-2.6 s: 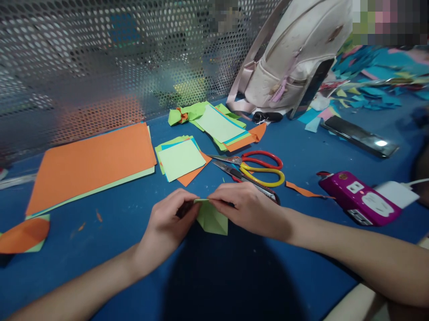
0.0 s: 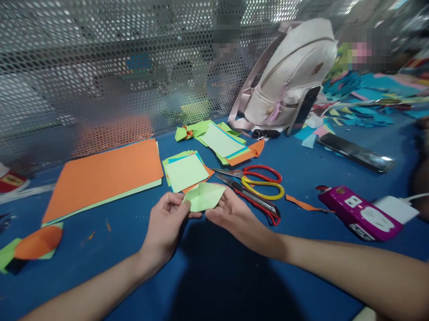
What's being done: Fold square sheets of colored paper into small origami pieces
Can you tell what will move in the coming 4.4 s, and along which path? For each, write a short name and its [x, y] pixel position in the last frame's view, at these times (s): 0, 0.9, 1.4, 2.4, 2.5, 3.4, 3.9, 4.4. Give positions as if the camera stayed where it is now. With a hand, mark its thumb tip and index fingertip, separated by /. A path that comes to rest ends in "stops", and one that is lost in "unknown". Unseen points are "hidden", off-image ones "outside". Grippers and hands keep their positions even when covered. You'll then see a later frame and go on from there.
light green folded origami paper: [204, 196] [209, 199] [208, 208] [214, 228] [217, 232] [222, 226] [224, 228] [218, 226]
left hand: [191, 200]/[182, 207] [197, 205]/[188, 213] [198, 207]/[188, 216] [207, 223]/[201, 235] [208, 226]/[203, 239] [207, 221]/[208, 222] [207, 223]/[209, 227] [204, 218]/[202, 226]
right hand: [206, 210]/[204, 189] [206, 211]/[205, 192] [209, 206]/[208, 192] [214, 225]/[214, 223] [216, 221]/[219, 229] [219, 213]/[216, 222] [219, 215]/[217, 223] [216, 218]/[211, 208]

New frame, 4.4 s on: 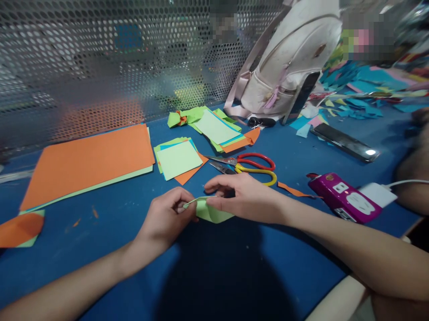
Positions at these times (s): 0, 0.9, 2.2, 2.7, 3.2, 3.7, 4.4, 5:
light green folded origami paper: [210, 210] [199, 196] [192, 206] [192, 206] [191, 206] [191, 205] [195, 208] [194, 210]
left hand: [196, 204]/[194, 211] [194, 198]/[186, 200] [194, 198]/[193, 200] [193, 198]/[192, 202] [193, 197]/[191, 203] [193, 199]/[187, 203] [201, 201]/[197, 204] [201, 202]/[195, 207]
right hand: [208, 202]/[204, 194] [206, 190]/[202, 179] [201, 204]/[207, 212] [199, 205]/[207, 215] [199, 204]/[205, 215] [198, 207]/[206, 205] [202, 196]/[206, 199] [201, 199]/[202, 205]

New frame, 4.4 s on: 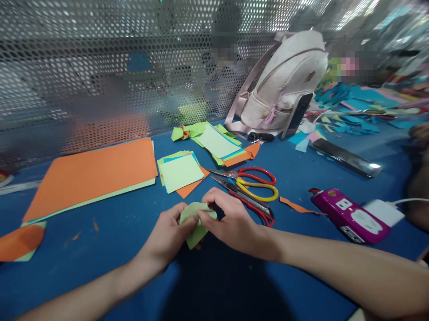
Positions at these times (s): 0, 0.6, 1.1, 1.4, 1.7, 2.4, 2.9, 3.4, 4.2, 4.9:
left hand: [202, 215]/[198, 218] [202, 217]/[196, 222] [203, 216]/[200, 222] [201, 210]/[199, 222] [200, 206]/[200, 221] [202, 213]/[195, 216] [202, 214]/[198, 220] [197, 216]/[196, 216] [188, 202]/[196, 210] [190, 200]/[200, 201]
right hand: [203, 210]/[207, 214] [202, 214]/[203, 220] [205, 210]/[202, 219] [202, 215]/[198, 218] [203, 211]/[195, 214] [201, 216]/[201, 212] [208, 216]/[206, 223] [205, 221]/[200, 225] stops

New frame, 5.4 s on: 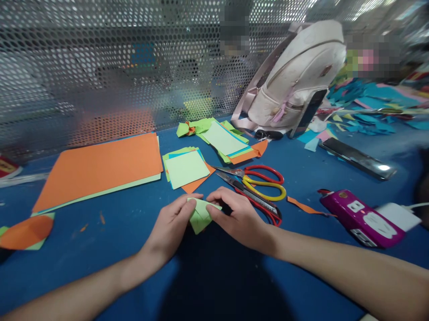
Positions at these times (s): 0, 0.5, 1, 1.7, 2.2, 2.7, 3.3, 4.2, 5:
left hand: [197, 198]/[203, 197] [200, 204]/[207, 202] [201, 202]/[207, 204] [198, 200]/[200, 208] [206, 213]/[206, 211] [199, 206]/[202, 206] [199, 203]/[208, 206] [200, 215]/[204, 210] [198, 213]/[203, 205]
right hand: [209, 206]/[207, 207] [209, 205]/[208, 210] [208, 207]/[210, 214] [209, 207]/[211, 216] [210, 206]/[211, 215] [207, 209]/[209, 215] [208, 206]/[212, 215] [206, 209]/[210, 213] [210, 205]/[209, 207]

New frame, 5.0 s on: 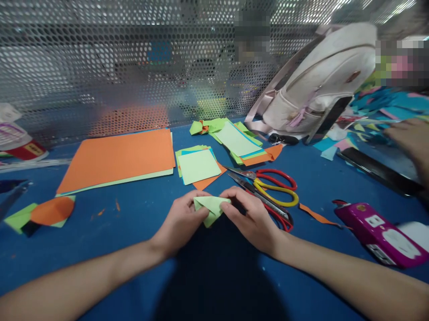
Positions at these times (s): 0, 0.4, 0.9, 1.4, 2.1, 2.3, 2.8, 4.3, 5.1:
light green folded origami paper: [211, 210] [211, 206] [216, 208] [216, 211] [221, 210] [222, 209] [222, 211] [222, 213] [220, 216]
left hand: [209, 209]/[214, 202] [217, 207]/[215, 202] [206, 212]/[213, 198] [209, 206]/[207, 208] [205, 210]/[215, 212] [206, 209]/[215, 211] [207, 214]/[217, 216] [208, 213]/[219, 214] [209, 211]/[208, 210]
right hand: [223, 203]/[221, 205] [224, 202]/[219, 193] [227, 198]/[216, 187] [219, 204]/[221, 205] [222, 199]/[224, 204] [224, 200]/[224, 204] [225, 203]/[224, 206] [226, 202]/[219, 209] [225, 205]/[216, 213]

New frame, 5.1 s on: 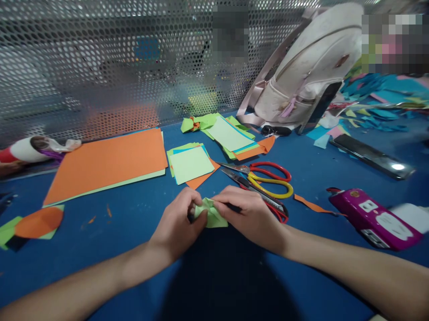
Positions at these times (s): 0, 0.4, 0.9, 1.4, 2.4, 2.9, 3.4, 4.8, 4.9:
left hand: [202, 210]/[200, 209] [204, 213]/[208, 212] [206, 205]/[213, 210] [207, 207]/[213, 212] [207, 206]/[209, 216] [205, 206]/[201, 213] [208, 213]/[201, 222] [203, 206]/[206, 206] [202, 207]/[206, 206]

